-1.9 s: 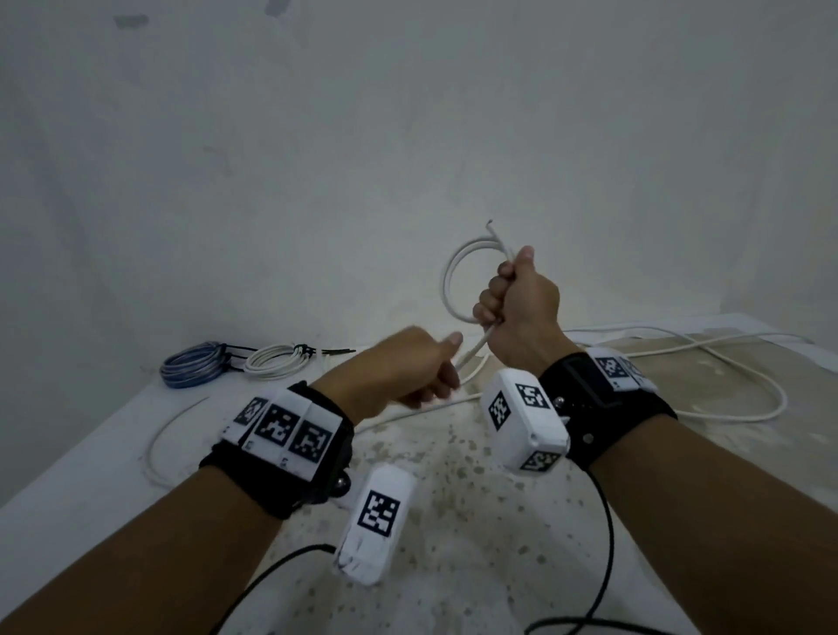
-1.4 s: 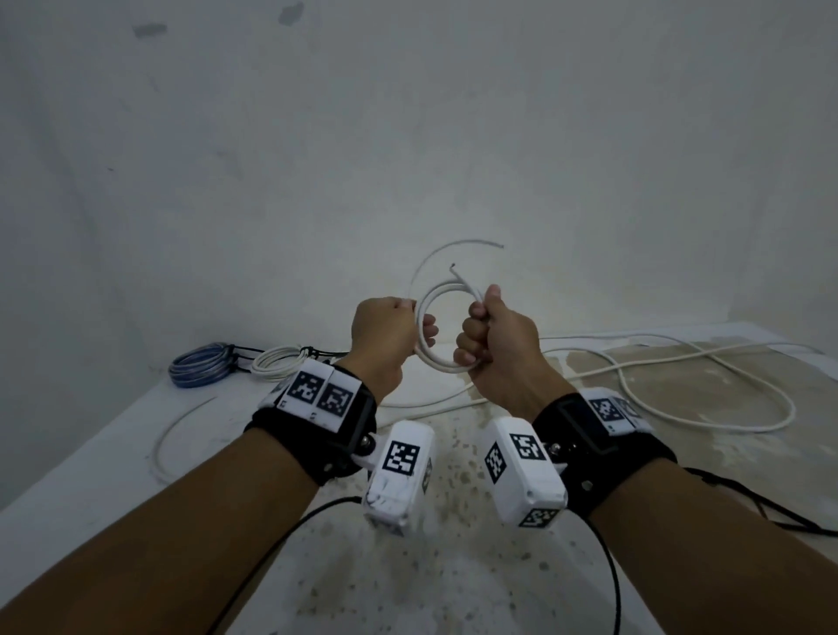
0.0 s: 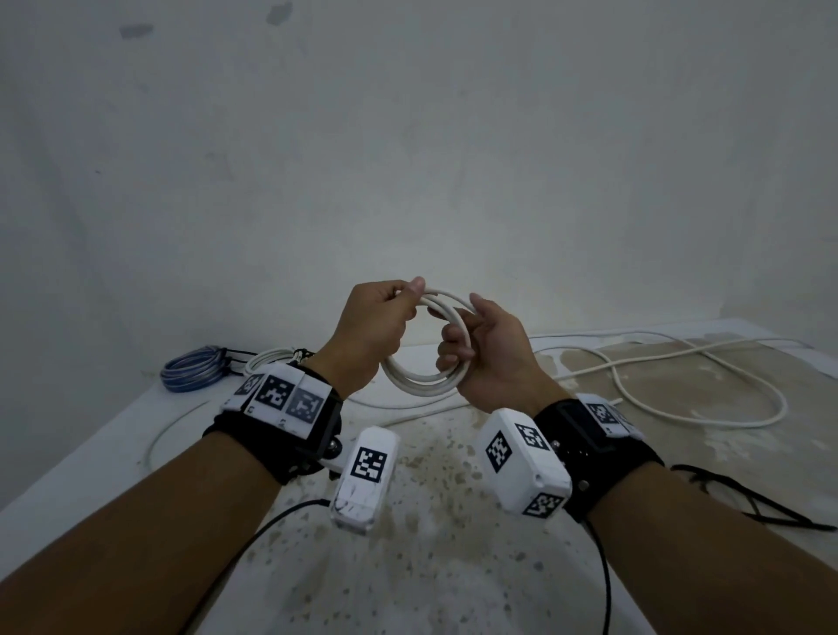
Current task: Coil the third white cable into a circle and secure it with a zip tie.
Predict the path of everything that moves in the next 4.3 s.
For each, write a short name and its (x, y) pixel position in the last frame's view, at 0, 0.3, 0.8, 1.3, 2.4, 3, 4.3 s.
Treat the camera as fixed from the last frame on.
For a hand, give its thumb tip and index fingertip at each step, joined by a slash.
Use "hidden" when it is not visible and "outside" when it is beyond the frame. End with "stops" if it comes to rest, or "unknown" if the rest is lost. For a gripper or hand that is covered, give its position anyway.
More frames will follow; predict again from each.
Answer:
white cable (third, small coil): (428, 344) (419, 350) (439, 326) (430, 334) (436, 327) (436, 337) (438, 380)
left hand: (418, 277)/(428, 301) (418, 281)/(428, 298) (397, 291)/(430, 300) (399, 292)/(427, 285) (406, 298)/(413, 270) (410, 300)/(427, 292) (432, 318)/(432, 324)
right hand: (466, 298)/(428, 312) (453, 315)/(417, 322) (483, 296)/(459, 314) (469, 297)/(440, 317) (474, 292)/(443, 313) (468, 294)/(442, 321) (449, 316)/(449, 341)

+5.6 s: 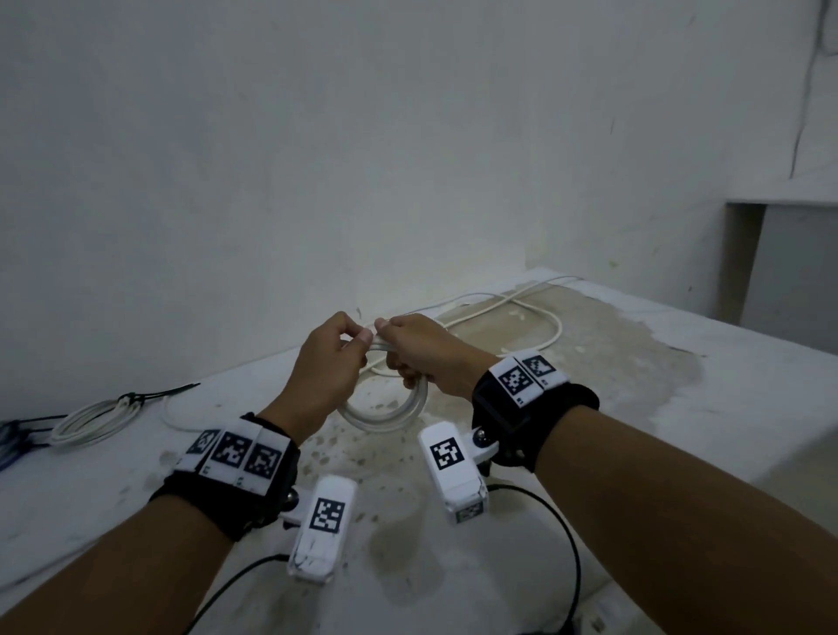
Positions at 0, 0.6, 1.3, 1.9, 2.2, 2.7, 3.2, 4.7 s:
white cable (third, small coil): (382, 390) (405, 411) (379, 408) (356, 402) (290, 385) (242, 375) (225, 407) (229, 400)
black zip tie: (527, 402) (527, 402) (526, 380) (427, 364) (306, 368) (258, 390) (243, 419) (230, 380)
left hand: (366, 327)/(366, 342) (389, 352)/(387, 367) (362, 352)/(361, 366) (335, 349)/(334, 363) (263, 335)/(262, 348) (220, 329)/(221, 340) (222, 356)/(220, 369) (228, 351)/(225, 364)
right hand: (377, 317)/(379, 349) (495, 387)/(499, 386) (479, 354)/(483, 369) (402, 324)/(402, 319) (293, 311)/(293, 310) (235, 318)/(235, 326) (264, 414)/(266, 411) (252, 368)/(260, 359)

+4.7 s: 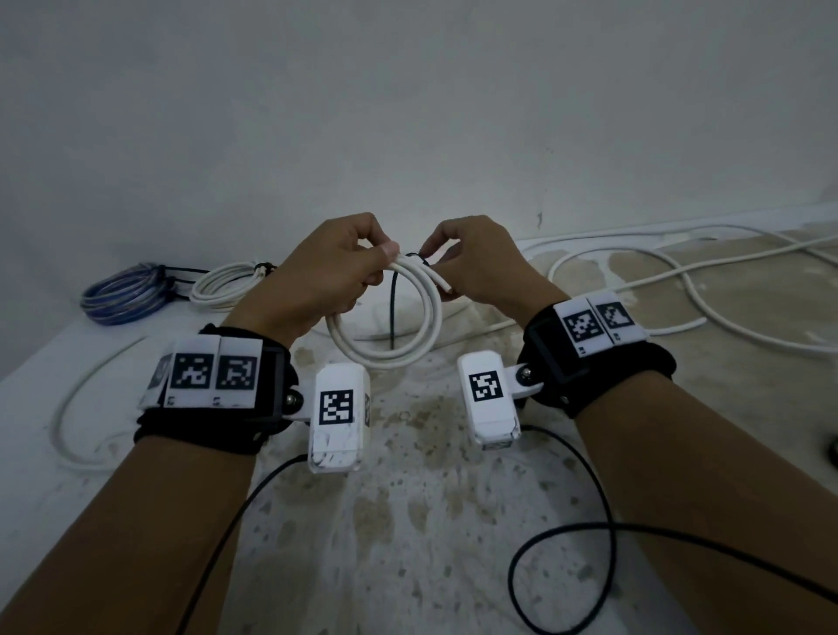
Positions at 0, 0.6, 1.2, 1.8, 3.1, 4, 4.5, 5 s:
white cable (third, small coil): (386, 313) (393, 306) (409, 292) (370, 284) (384, 300) (417, 280) (429, 284) (435, 290)
black zip tie: (395, 288) (391, 268) (417, 206) (354, 197) (403, 244) (410, 190) (419, 174) (423, 171)
left hand: (394, 243)/(388, 261) (396, 234)/(390, 253) (394, 216)/(396, 228) (347, 217)/(364, 236) (378, 222)/(389, 240) (409, 199)/(423, 230) (409, 202)/(428, 238) (408, 205)/(429, 234)
right hand: (415, 273)/(425, 262) (415, 232)/(428, 237) (409, 212)/(410, 222) (368, 229)/(364, 218) (406, 213)/(406, 234) (408, 171)/(409, 201) (418, 162)/(426, 193) (416, 167)/(431, 177)

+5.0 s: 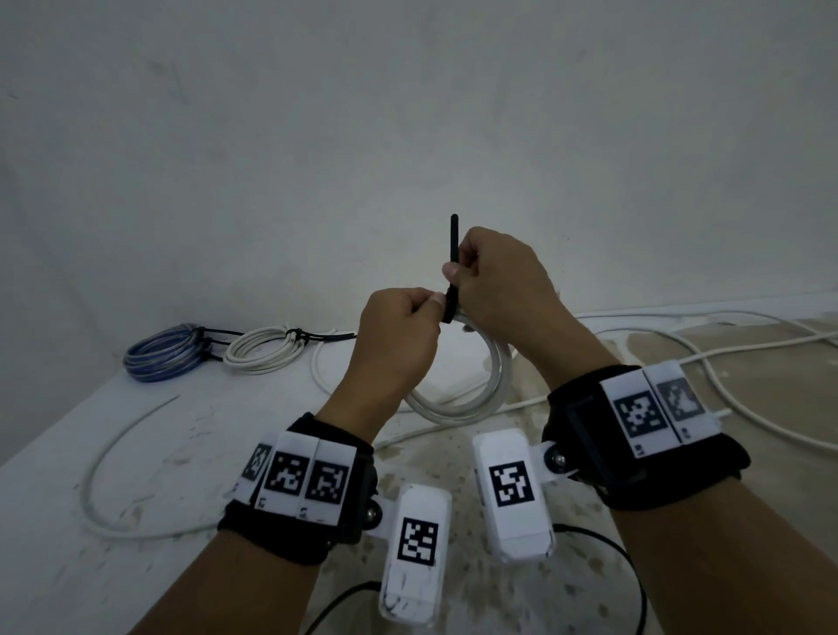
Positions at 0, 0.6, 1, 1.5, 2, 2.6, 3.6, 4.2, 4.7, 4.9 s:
white cable (third, small coil): (458, 371) (459, 367) (468, 369) (456, 378) (449, 359) (458, 372) (464, 354) (458, 306) (351, 329) (286, 340)
black zip tie: (453, 270) (461, 271) (478, 280) (468, 295) (457, 289) (468, 280) (464, 268) (492, 220) (391, 281) (334, 289)
left hand: (436, 292)/(454, 317) (442, 287)/(466, 312) (461, 291)/(471, 320) (455, 302)/(471, 335) (438, 282)/(455, 308) (454, 294)/(464, 332) (447, 281)/(457, 283) (395, 259)/(439, 277) (288, 278)/(318, 300) (219, 290)/(253, 315)
right hand: (444, 258)/(458, 267) (448, 263)/(464, 275) (470, 275)/(475, 288) (463, 286)/(468, 300) (452, 267)/(446, 297) (456, 274)/(457, 300) (454, 254)/(445, 284) (473, 233)/(472, 237) (371, 287)/(354, 306) (302, 306)/(293, 324)

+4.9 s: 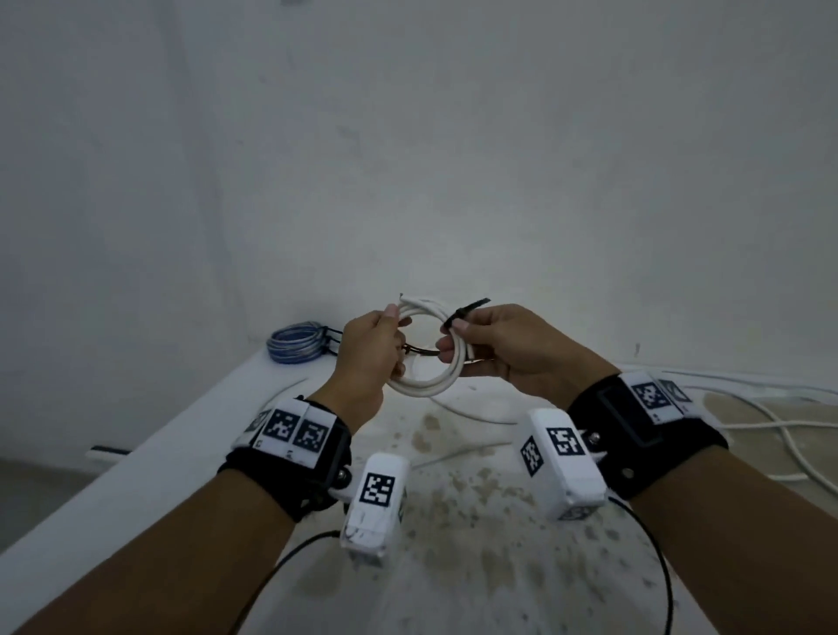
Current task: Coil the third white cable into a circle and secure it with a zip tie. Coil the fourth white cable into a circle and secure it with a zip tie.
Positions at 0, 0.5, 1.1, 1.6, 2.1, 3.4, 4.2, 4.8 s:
white cable (third, small coil): (426, 347) (375, 339) (365, 341) (369, 343) stops
black zip tie: (462, 313) (404, 329) (397, 332) (391, 334) (434, 348) stops
white cable (fourth, long): (465, 449) (465, 449) (465, 449) (465, 449) (465, 449) (578, 443) (549, 386) (523, 490)
left hand: (390, 303)/(410, 324) (361, 459)/(335, 432) (359, 459)/(336, 435) (358, 462)/(333, 438) (370, 463)/(326, 444) (548, 453)/(532, 426) (455, 385)/(441, 400) (503, 335)/(517, 306)
right hand: (452, 323)/(443, 336) (400, 330)/(393, 338) (372, 348)/(379, 351) (395, 345)/(393, 349) (583, 392)/(601, 402) (634, 445)/(652, 431) (702, 357)/(701, 375) (658, 417)/(661, 413)

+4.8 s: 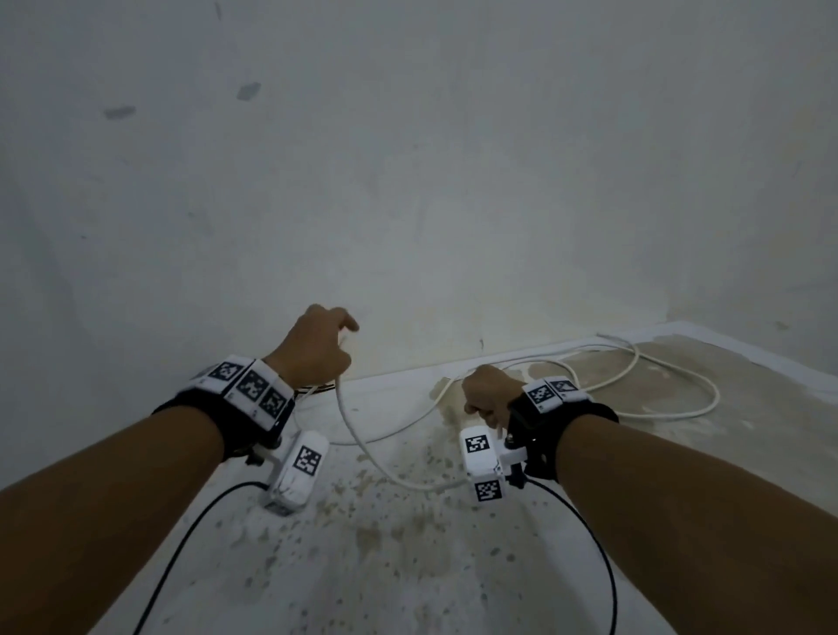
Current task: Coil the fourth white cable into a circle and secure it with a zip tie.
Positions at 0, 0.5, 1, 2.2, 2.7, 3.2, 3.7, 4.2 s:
white cable (fourth, long): (393, 477) (400, 447) (410, 500) (435, 368) (430, 393) (377, 353) (401, 369) (398, 370)
left hand: (344, 357)/(353, 333) (342, 313)/(348, 300) (383, 319)/(364, 284) (380, 347)/(369, 377) (383, 338)/(388, 328) (350, 277)/(355, 281) (388, 309)/(397, 334) (366, 312)/(380, 323)
right hand: (468, 389)/(466, 385) (508, 395)/(509, 408) (487, 407)/(484, 419) (571, 352)/(548, 349) (501, 319)/(486, 329) (400, 258)/(405, 299) (400, 286)/(390, 318) (417, 332)/(401, 326)

